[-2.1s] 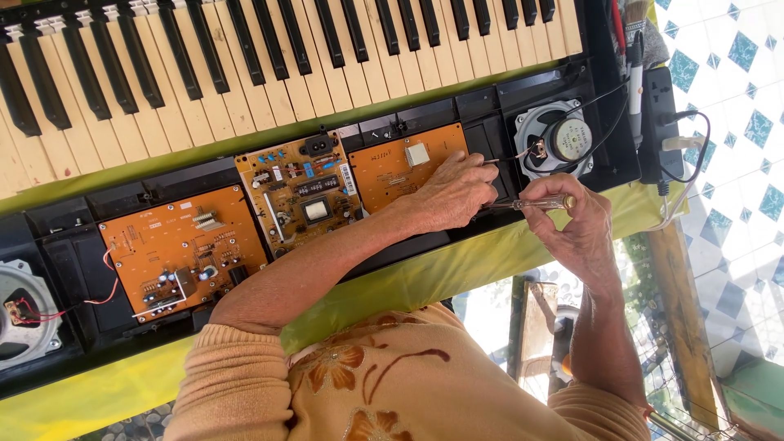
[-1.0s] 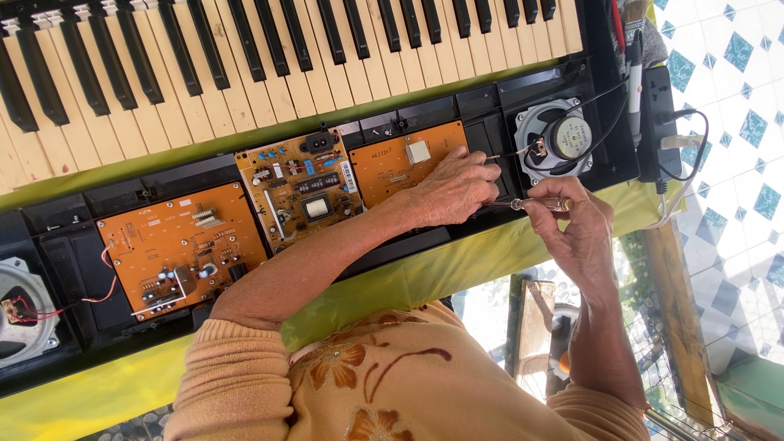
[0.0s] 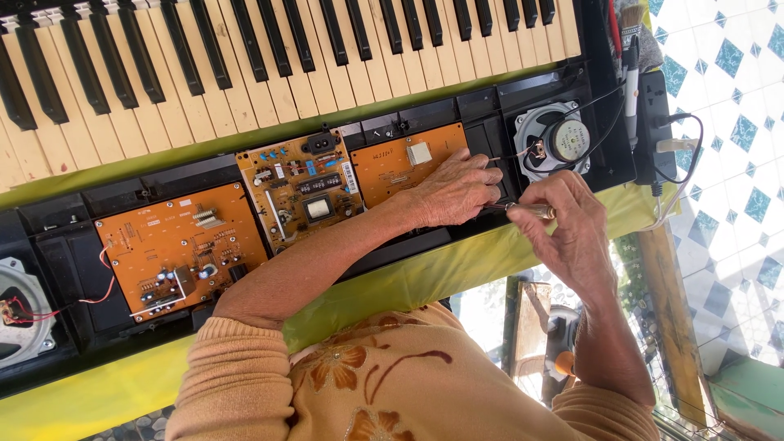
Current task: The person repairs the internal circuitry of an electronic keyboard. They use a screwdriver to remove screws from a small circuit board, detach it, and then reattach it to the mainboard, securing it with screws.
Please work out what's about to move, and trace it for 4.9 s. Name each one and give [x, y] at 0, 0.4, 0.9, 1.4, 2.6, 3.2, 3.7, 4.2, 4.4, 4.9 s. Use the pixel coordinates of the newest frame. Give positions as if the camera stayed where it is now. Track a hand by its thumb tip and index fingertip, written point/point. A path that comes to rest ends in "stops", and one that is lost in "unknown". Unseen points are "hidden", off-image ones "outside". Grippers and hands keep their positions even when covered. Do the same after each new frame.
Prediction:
clear-handled screwdriver with brass cap: [524, 209] [517, 204] [514, 198] [514, 197] [452, 172] [447, 179] [421, 158] [362, 122] [361, 113] [492, 190]
left hand: [481, 208]/[481, 201] [482, 209]/[480, 201] [484, 210]/[481, 201] [482, 206]/[483, 199] [434, 189]/[431, 206] [429, 200]/[432, 199] [421, 185]/[428, 185] [366, 141]/[377, 142] [363, 136]/[374, 137] [444, 208]/[452, 189]
right hand: [509, 207]/[523, 205] [527, 203]/[521, 199] [516, 198]/[519, 186] [522, 197]/[521, 187] [481, 207]/[480, 205] [484, 206]/[486, 203] [485, 173]/[483, 170] [394, 123]/[392, 122] [399, 122]/[391, 118] [460, 206]/[463, 190]

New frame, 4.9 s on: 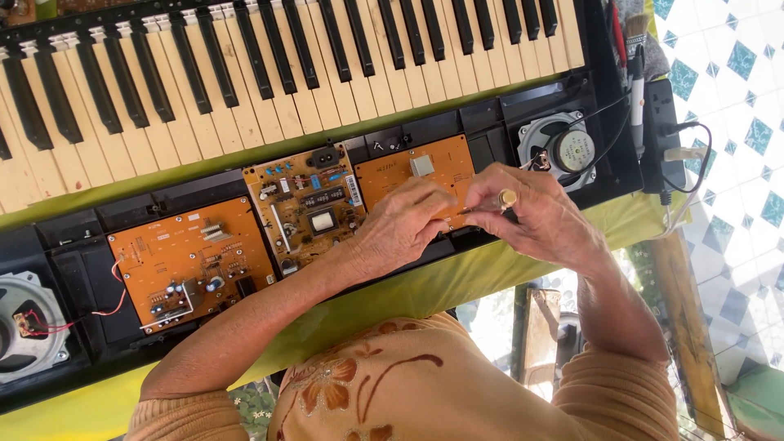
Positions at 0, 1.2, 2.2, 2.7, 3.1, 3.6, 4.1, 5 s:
clear-handled screwdriver with brass cap: [495, 205] [492, 217] [489, 232] [475, 224] [465, 220] hidden hidden [461, 189]
left hand: [448, 221]/[456, 202] [453, 216]/[454, 220] [476, 238]/[453, 230] [479, 234]/[470, 226] [479, 235]/[470, 222] [474, 237]/[464, 227] [471, 232]/[466, 224] [471, 221]/[451, 211]
right hand: [463, 220]/[466, 205] [468, 227]/[471, 217] [470, 233]/[473, 224] [476, 216]/[479, 210] [468, 214]/[468, 204] [455, 219]/[453, 206] [449, 213]/[448, 198] [457, 228]/[473, 223]

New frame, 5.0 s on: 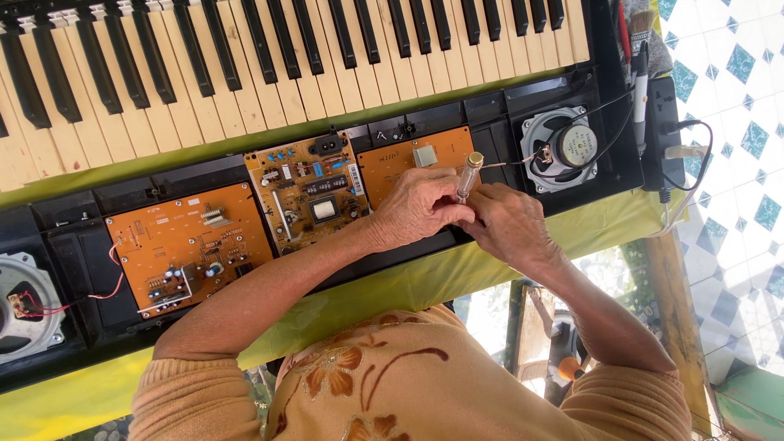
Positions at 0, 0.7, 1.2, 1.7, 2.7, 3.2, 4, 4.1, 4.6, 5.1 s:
clear-handled screwdriver with brass cap: [467, 181] [356, 140] [359, 146] [446, 204] [400, 219] [392, 227] hidden hidden hidden hidden
left hand: [476, 213]/[456, 203] [397, 173]/[389, 164] [383, 164]/[379, 162] [442, 225]/[418, 226] [374, 231]/[364, 236] [405, 243]/[382, 242] [402, 235]/[385, 230] [396, 235]/[379, 234] [396, 233]/[382, 234] [398, 234]/[369, 237]
right hand: [461, 221]/[476, 216] [452, 198]/[458, 201] [401, 126]/[402, 123] [425, 220]/[427, 207] [386, 230]/[384, 220] [379, 237]/[380, 224] [375, 229]/[380, 217] [381, 224]/[380, 216] [378, 234]/[358, 225] [368, 235]/[363, 210]

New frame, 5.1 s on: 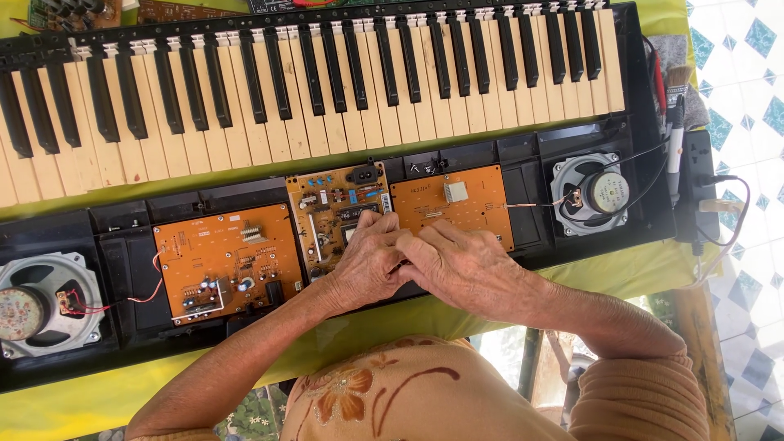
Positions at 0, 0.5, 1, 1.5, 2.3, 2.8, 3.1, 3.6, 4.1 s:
clear-handled screwdriver with brass cap: hidden hidden hidden hidden hidden hidden hidden [409, 252] [403, 227]
left hand: [427, 265]/[398, 265] [433, 274]/[403, 266] [436, 274]/[405, 268] [433, 270]/[405, 265] [432, 272]/[401, 267] [431, 264]/[400, 260] [424, 263]/[399, 260] [416, 267]/[399, 262] [398, 255]/[394, 250]
right hand: [400, 265]/[398, 241] [398, 275]/[406, 244] [409, 268]/[407, 246] [412, 265]/[425, 260] [399, 274]/[403, 251] [405, 257]/[408, 241] [404, 260]/[396, 238] [427, 259]/[429, 260] [408, 267]/[417, 264]

